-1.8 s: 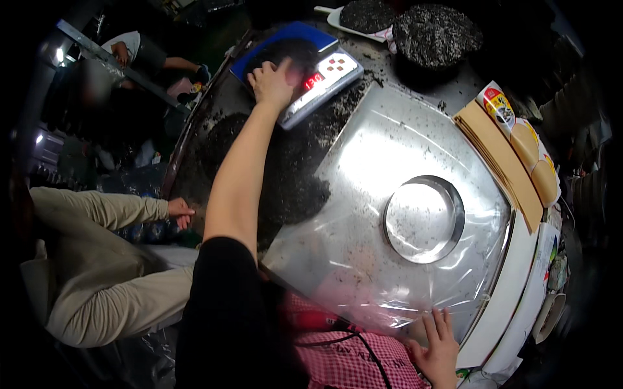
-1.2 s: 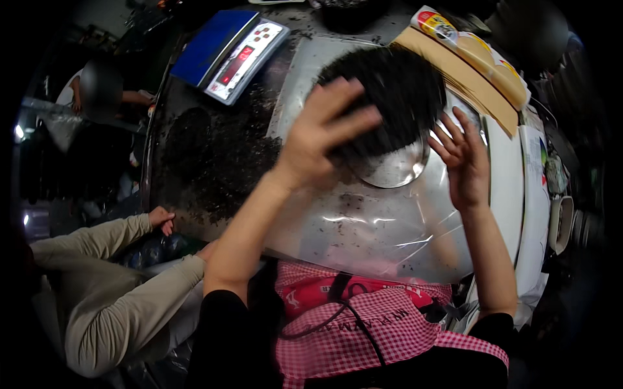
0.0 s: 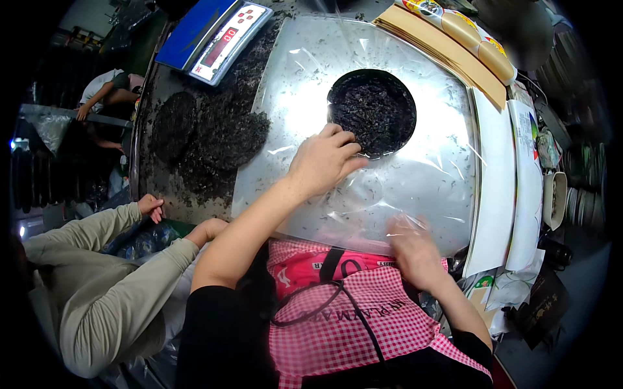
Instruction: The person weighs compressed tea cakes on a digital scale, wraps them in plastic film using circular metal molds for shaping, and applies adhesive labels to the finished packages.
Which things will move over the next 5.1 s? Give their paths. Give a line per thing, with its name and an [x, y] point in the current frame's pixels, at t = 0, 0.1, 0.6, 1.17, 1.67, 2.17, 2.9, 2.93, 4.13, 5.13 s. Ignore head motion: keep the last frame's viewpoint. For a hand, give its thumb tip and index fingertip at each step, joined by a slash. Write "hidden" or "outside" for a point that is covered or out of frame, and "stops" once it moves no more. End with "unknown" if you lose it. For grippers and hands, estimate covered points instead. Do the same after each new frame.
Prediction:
round metal ring mold: [372, 114] [372, 114] [372, 114] [372, 114] [372, 114] [372, 114] [372, 114] [372, 114] [372, 114] [395, 124]
dark round tea cake: [372, 115] [372, 115] [372, 115] [372, 115] [372, 115] [372, 115] [372, 115] [372, 115] [372, 115] [319, 79]
clear plastic film sheet: [370, 141] [369, 144] [364, 122] [363, 114] [359, 111] [377, 120] [367, 126] [365, 126] [368, 124] [320, 86]
left hand: [357, 168]/[358, 143] [362, 180]/[361, 153] [362, 223]/[357, 195] [360, 116]/[346, 63] [280, 30]/[255, 34] [373, 130]/[381, 107] [367, 139]/[380, 114] [366, 139]/[377, 113] [362, 128]/[329, 83] [312, 105]/[286, 78]
right hand: [396, 251]/[392, 230] [414, 212]/[423, 187] [371, 138]/[371, 136] [380, 137]/[366, 106] [373, 150]/[361, 113] [416, 100]/[440, 80] [392, 158]/[397, 132] [424, 144]/[428, 127] [424, 162]/[442, 123] [379, 184]/[377, 171]

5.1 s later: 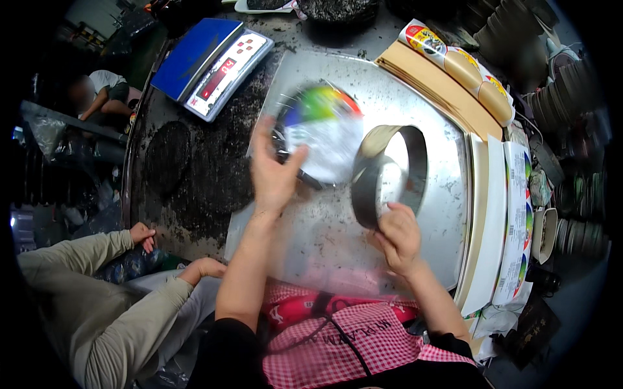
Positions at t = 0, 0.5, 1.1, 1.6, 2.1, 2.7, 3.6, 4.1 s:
round metal ring mold: [390, 177] [382, 209] [382, 209] [382, 209] [382, 213] [392, 196] [419, 217] [405, 181]
dark round tea cake: [317, 134] [321, 124] [315, 124] [305, 120] hidden hidden hidden hidden
dark round tea cake: [167, 158] [167, 158] [167, 158] [167, 158] [164, 154] [191, 31] stops
clear plastic film sheet: hidden hidden hidden hidden hidden hidden [318, 210] [370, 194]
round yellow and red sticker: [424, 40] [424, 39] [416, 40] [299, 112] hidden hidden hidden hidden
curled sticker backing sheet: [461, 70] [462, 67] [449, 62] [455, 66] stops
left hand: [308, 154]/[282, 123] [315, 169]/[334, 146] [316, 170]/[324, 137] [318, 162]/[305, 124] [188, 170]/[156, 145] [162, 91]/[154, 103] [385, 204]/[390, 204] [389, 274]/[397, 257]
right hand: [371, 236]/[370, 224] [428, 68]/[427, 59] [438, 67]/[436, 56] [332, 143]/[323, 104] [388, 224]/[380, 179] [407, 245]/[402, 241] [412, 272]/[408, 266] [394, 275]/[399, 261]

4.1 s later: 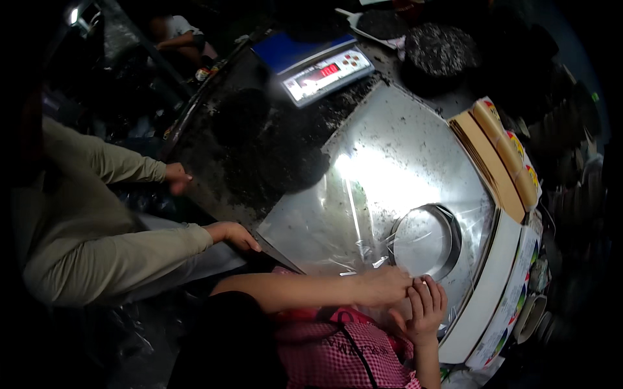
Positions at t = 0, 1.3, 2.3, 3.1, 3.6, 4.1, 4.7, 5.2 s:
dark round tea cake: [313, 21] [313, 21] [308, 30] [463, 123] [421, 198] [422, 205] [415, 210] [415, 210]
dark round tea cake: [240, 117] [240, 117] [197, 80] [321, 50] stops
clear plastic film sheet: [399, 229] [408, 211] [408, 211] [408, 211] [408, 211] [408, 211] [411, 214] [411, 207]
left hand: [395, 301]/[406, 289] [291, 139]/[288, 119] [193, 101]/[184, 91] [338, 83]/[339, 76] [394, 215]/[406, 187] [397, 220]/[417, 191] [382, 309]/[386, 296] [393, 202]/[402, 154]
right hand: [399, 303]/[410, 290] [305, 115]/[301, 110] [323, 37]/[332, 10] [471, 171]/[470, 156] [430, 220]/[434, 195] [406, 285]/[419, 262] [399, 234]/[418, 220] [401, 227]/[416, 199]

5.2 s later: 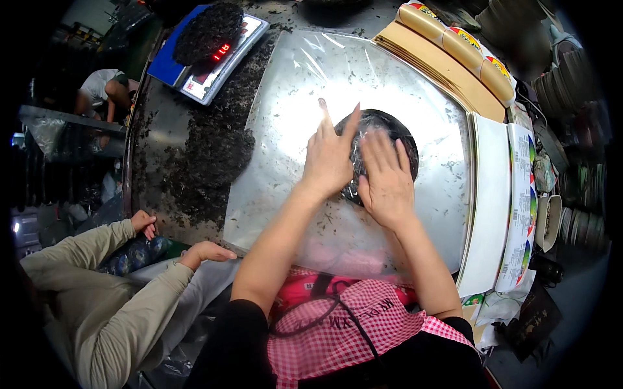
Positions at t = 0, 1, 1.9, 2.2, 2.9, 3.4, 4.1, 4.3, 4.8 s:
round white and rainbow label: hidden hidden hidden hidden hidden hidden [536, 298] [503, 206] [369, 159]
left hand: [347, 153]/[334, 98] [371, 160]/[366, 133] [389, 184]/[400, 147] [393, 197]/[400, 160] [391, 171]/[387, 137] [395, 173]/[391, 138] [378, 158]/[382, 126] [368, 158]/[355, 113] [341, 164]/[341, 122]
right hand: [364, 178]/[368, 142] [384, 157]/[382, 134] [347, 211]/[332, 189] [499, 236]/[512, 221] [498, 258]/[498, 256] [492, 261]/[496, 257] [529, 296]/[533, 287] [492, 238]/[506, 218] [341, 173]/[347, 134]

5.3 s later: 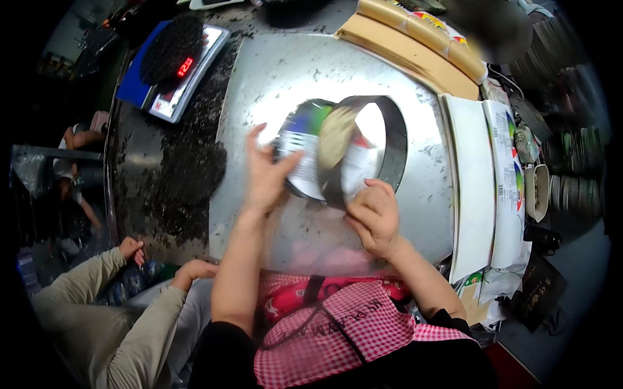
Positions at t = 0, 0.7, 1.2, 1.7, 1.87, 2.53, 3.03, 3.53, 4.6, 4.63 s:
round metal ring mold: [362, 152] [331, 192] [331, 192] [331, 192] [331, 192] [348, 192] [467, 182] [343, 157] stops
dark round tea cake: [321, 151] [292, 109] [297, 107] [289, 102] [288, 98] [69, 173] hidden hidden hidden hidden
dark round tea cake: [172, 51] [172, 51] [172, 51] [172, 51] [172, 51] [172, 51] [172, 51] [172, 51] [338, 151] [342, 153]
clear plastic film sheet: [321, 151] [295, 105] [300, 104] [288, 99] [286, 95] [69, 173] hidden hidden hidden hidden
clear plastic film sheet: hidden hidden hidden hidden hidden hidden [331, 202] [335, 168] [328, 171] [328, 171]
round yellow and red sticker: [430, 21] [430, 21] [418, 15] [423, 6] [317, 28] [63, 176] hidden hidden hidden hidden
left hand: [299, 150]/[265, 122] [275, 158]/[285, 124] [279, 159]/[289, 123] [280, 155]/[293, 121] [284, 153]/[279, 109] [208, 169]/[176, 148] [379, 224]/[381, 217] [373, 248]/[375, 222] [319, 196]/[341, 164] [324, 198]/[340, 159]
right hand: [345, 221]/[340, 210] [431, 52]/[435, 54] [428, 48]/[431, 44] [462, 43]/[456, 39] [342, 102]/[332, 50] [383, 226]/[369, 206] [439, 237]/[439, 226] [377, 250]/[381, 234] [372, 154]/[387, 114] [370, 159]/[377, 118]

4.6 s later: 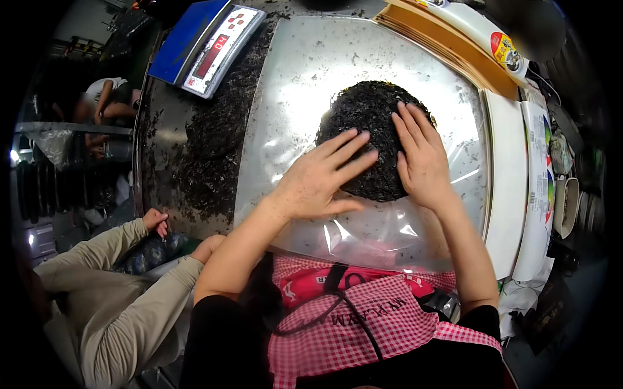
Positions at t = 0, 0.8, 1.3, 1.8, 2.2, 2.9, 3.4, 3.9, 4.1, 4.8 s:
dark round tea cake: [376, 139] [376, 140] [385, 138] [390, 139] [383, 139] [379, 148] stops
clear plastic film sheet: [370, 170] [370, 170] [370, 170] [370, 170] [370, 170] [360, 142] [362, 153] [376, 136] [380, 131] [382, 134]
left hand: [354, 184]/[373, 145] [359, 153]/[362, 117] [378, 151]/[372, 123] [391, 144]/[389, 119] [387, 145]/[388, 123] [389, 176]/[376, 174] [370, 241]/[369, 220] [374, 142]/[333, 124] [370, 141]/[347, 95] [395, 178]/[389, 127]
right hand: [404, 149]/[413, 107] [404, 119]/[400, 112] [402, 118]/[397, 112] [489, 175]/[492, 159] [423, 226]/[416, 210] [405, 228]/[417, 202] [373, 196]/[387, 165] [387, 162]/[400, 134] [380, 161]/[381, 131] [410, 152]/[405, 139]

